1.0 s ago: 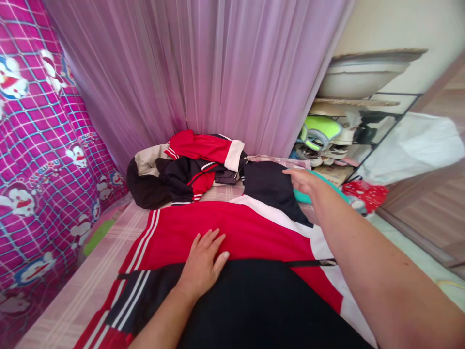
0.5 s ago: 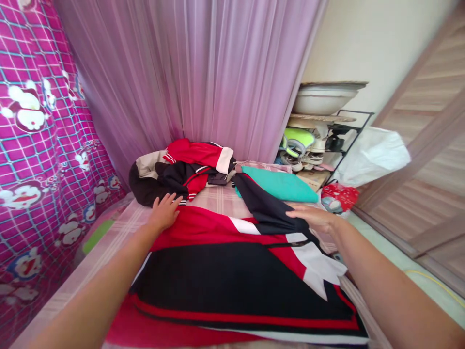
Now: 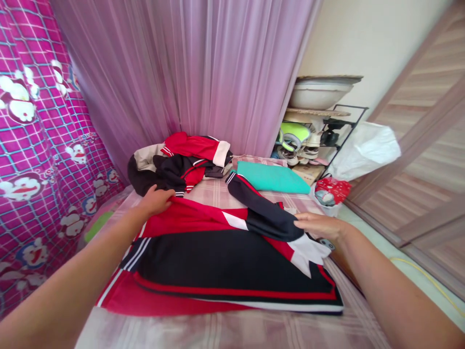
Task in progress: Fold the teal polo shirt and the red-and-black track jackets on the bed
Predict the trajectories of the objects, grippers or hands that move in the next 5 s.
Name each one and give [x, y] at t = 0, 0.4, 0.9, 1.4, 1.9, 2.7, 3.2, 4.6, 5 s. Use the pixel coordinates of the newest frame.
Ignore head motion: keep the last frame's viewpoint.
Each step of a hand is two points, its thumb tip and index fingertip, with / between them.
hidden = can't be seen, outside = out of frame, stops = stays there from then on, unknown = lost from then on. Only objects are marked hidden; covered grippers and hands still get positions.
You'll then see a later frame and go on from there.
red-and-black track jacket: [229, 252] [222, 259] [222, 257] [221, 256] [224, 257] [221, 257] [226, 258] [217, 251] [215, 249]
left hand: [170, 203]/[175, 200] [150, 242]/[166, 237] [155, 224]/[152, 223] [154, 225]/[149, 216] [151, 211]/[153, 202] [158, 214]/[158, 205] [153, 219]/[159, 212] [156, 212]/[157, 197] [156, 205]/[156, 206]

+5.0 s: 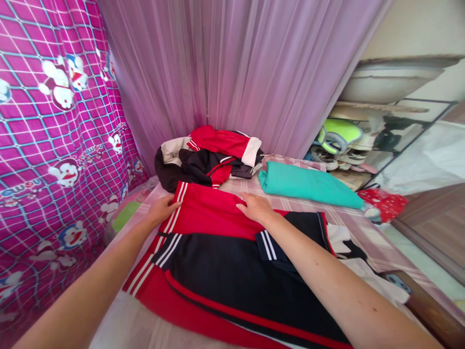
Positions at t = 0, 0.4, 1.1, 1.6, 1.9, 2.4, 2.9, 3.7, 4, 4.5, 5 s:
red-and-black track jacket: [243, 260] [246, 268] [254, 269] [254, 269] [258, 268] [266, 275] [278, 284] [280, 287] [268, 278] [257, 271] [261, 274]
left hand: [181, 202]/[180, 203] [179, 206]/[179, 203] [205, 227]/[204, 210] [203, 226]/[201, 208] [203, 224]/[205, 206] [217, 236]/[220, 235] [304, 321]/[312, 264] [267, 273]/[251, 264] [218, 238]/[206, 230] [195, 213]/[192, 211] [180, 198]/[185, 193]
right hand: [239, 204]/[241, 196] [247, 217]/[237, 218] [252, 224]/[242, 219] [315, 224]/[305, 219] [330, 268]/[325, 263] outside/[369, 316] outside/[354, 343] [375, 319]/[322, 264] [333, 245]/[319, 235] [319, 222]/[314, 224] [332, 231]/[319, 227]

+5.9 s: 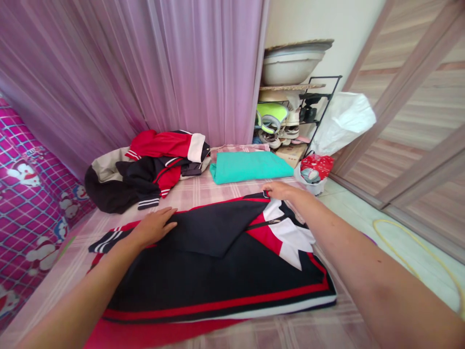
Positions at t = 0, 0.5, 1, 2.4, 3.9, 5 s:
red-and-black track jacket: [214, 264] [212, 263] [210, 264] [203, 260] [205, 261] [208, 264]
left hand: [176, 224]/[176, 212] [172, 220]/[172, 213] [183, 226]/[185, 214] [128, 225]/[131, 223] [173, 240]/[168, 222] [111, 242]/[114, 232]
right hand: [269, 196]/[260, 197] [273, 192]/[267, 190] [267, 192]/[256, 188] [238, 221]/[234, 211] [204, 247]/[205, 226] unknown

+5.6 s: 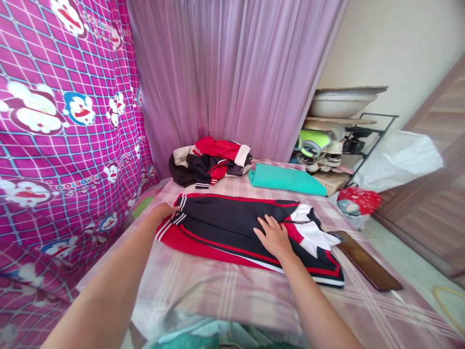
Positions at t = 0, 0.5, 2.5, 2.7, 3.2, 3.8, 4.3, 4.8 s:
red-and-black track jacket: [243, 231] hidden [261, 231] [246, 203] [243, 209] [251, 214] stops
right hand: [256, 229]/[258, 219] [278, 221]/[273, 215] [295, 194]/[294, 191] [259, 157]/[259, 150] [266, 219]/[270, 215] [295, 232]/[298, 223] [293, 243]/[294, 234] [287, 228]/[288, 238]

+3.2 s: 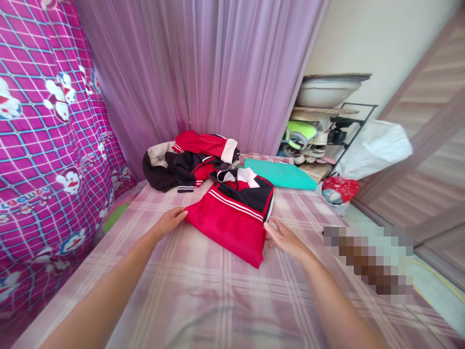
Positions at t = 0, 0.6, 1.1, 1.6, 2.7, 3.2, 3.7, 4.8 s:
red-and-black track jacket: [234, 215] [245, 223] [246, 227] [246, 226] [248, 227] [247, 226] [250, 217] [243, 232]
left hand: [191, 211]/[189, 216] [204, 244]/[202, 249] [200, 254]/[193, 262] [215, 233]/[209, 239] [213, 224]/[215, 224] [211, 275]/[221, 236] [207, 237]/[204, 233] [204, 199]/[198, 198]
right hand: [260, 225]/[264, 217] [292, 236]/[293, 224] [291, 249]/[290, 237] [284, 232]/[285, 243] [292, 228]/[288, 229] [300, 268]/[283, 241] [301, 241]/[293, 234] [279, 206]/[281, 201]

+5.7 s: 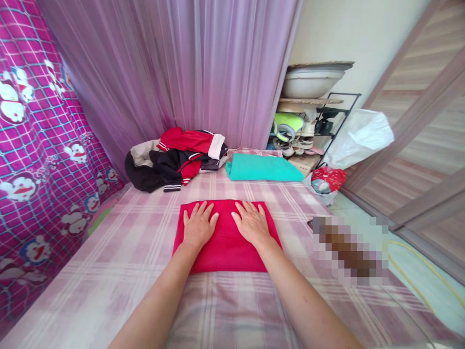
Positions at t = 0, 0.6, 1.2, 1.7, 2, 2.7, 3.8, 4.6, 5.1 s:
red-and-black track jacket: [226, 236] [226, 236] [226, 236] [226, 234] [226, 234] [227, 234] [250, 171] [262, 159] [262, 160]
left hand: [216, 213]/[213, 203] [212, 210]/[209, 202] [198, 217]/[201, 210] [182, 224]/[175, 219] [183, 225]/[179, 226] [182, 227]/[182, 222] [219, 158]/[217, 153] [232, 173]/[228, 169] [207, 199]/[207, 195]
right hand: [233, 212]/[236, 202] [270, 223]/[264, 212] [272, 228]/[264, 219] [273, 227]/[272, 218] [272, 228]/[273, 228] [271, 227]/[271, 227] [285, 162]/[285, 163] [263, 164]/[263, 159] [239, 174]/[240, 168]

